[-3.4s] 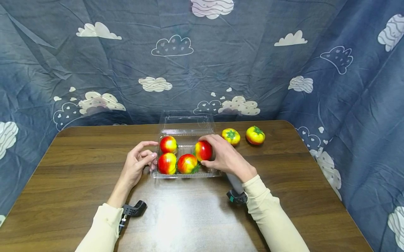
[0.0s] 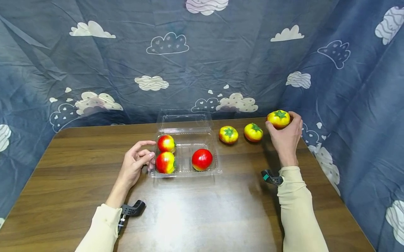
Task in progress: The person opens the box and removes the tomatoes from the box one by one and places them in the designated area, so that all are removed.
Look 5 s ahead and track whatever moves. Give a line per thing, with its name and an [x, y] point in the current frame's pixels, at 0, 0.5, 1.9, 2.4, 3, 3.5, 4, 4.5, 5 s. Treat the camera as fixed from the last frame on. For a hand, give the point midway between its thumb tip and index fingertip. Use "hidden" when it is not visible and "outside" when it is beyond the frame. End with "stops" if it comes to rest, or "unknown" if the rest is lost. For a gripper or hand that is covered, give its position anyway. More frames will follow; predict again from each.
red and yellow tomato: [278, 119] [278, 129] [275, 132] stops
right hand: [282, 117] [284, 126] [288, 122] [283, 118] [272, 117] [255, 118] [239, 122] [218, 136] [209, 145]

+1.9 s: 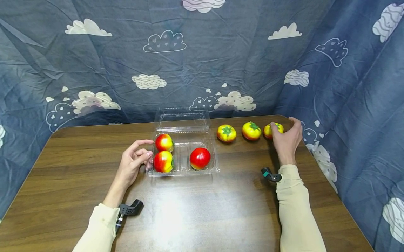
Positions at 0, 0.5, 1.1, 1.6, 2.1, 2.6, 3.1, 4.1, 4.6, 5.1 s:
red and yellow tomato: [200, 158] [200, 158] [200, 158] [200, 158] [200, 158] [200, 158] [200, 158] [194, 158] [194, 156] [192, 148]
right hand: [286, 120] [281, 117] [270, 116] [253, 117] [236, 121] [216, 134] [207, 144] [201, 157] [201, 156] [199, 148]

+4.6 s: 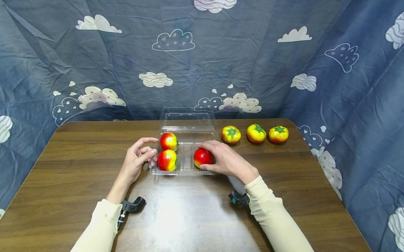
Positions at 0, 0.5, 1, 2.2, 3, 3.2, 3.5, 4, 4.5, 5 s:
red and yellow tomato: [203, 157] [203, 149] [204, 147] [208, 141] [217, 135] [221, 133] [229, 135] [238, 145] [239, 153] [238, 155]
right hand: [205, 156] [204, 148] [207, 145] [212, 140] [221, 133] [224, 132] [232, 133] [241, 142] [242, 151] [241, 151]

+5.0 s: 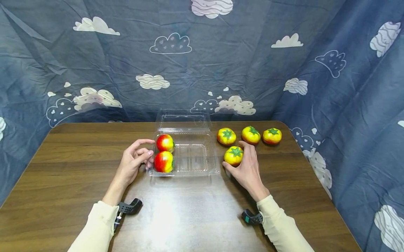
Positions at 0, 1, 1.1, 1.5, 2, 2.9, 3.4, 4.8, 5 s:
red and yellow tomato: [163, 162] [163, 162] [163, 162] [163, 162] [163, 162] [163, 162] [164, 162] [173, 150] [177, 150]
right hand: [236, 152] [232, 146] [229, 146] [213, 145] [193, 146] [174, 151] [171, 158] [177, 149] [179, 149]

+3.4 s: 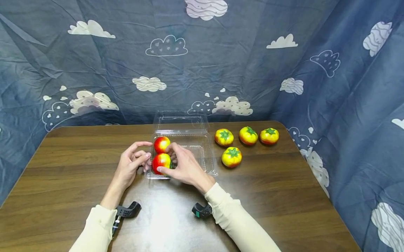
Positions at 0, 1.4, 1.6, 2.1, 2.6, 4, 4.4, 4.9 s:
red and yellow tomato: [162, 164] [171, 152] [174, 152] [180, 150] [204, 145] [256, 154] stops
right hand: [169, 160] [174, 151] [176, 150] [182, 148] [204, 143] [257, 152] [258, 152] [258, 145]

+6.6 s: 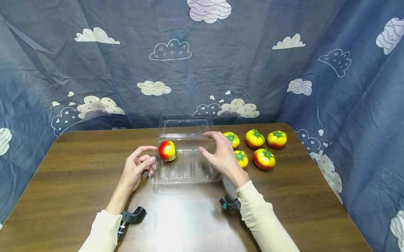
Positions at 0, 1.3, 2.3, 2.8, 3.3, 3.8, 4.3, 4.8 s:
red and yellow tomato: [167, 150] [167, 150] [167, 154] [168, 155] [171, 153] [172, 154] [179, 150] [210, 144]
right hand: [207, 141] [176, 150] [175, 153] [174, 154] [175, 151] [175, 152] [182, 149] [211, 142]

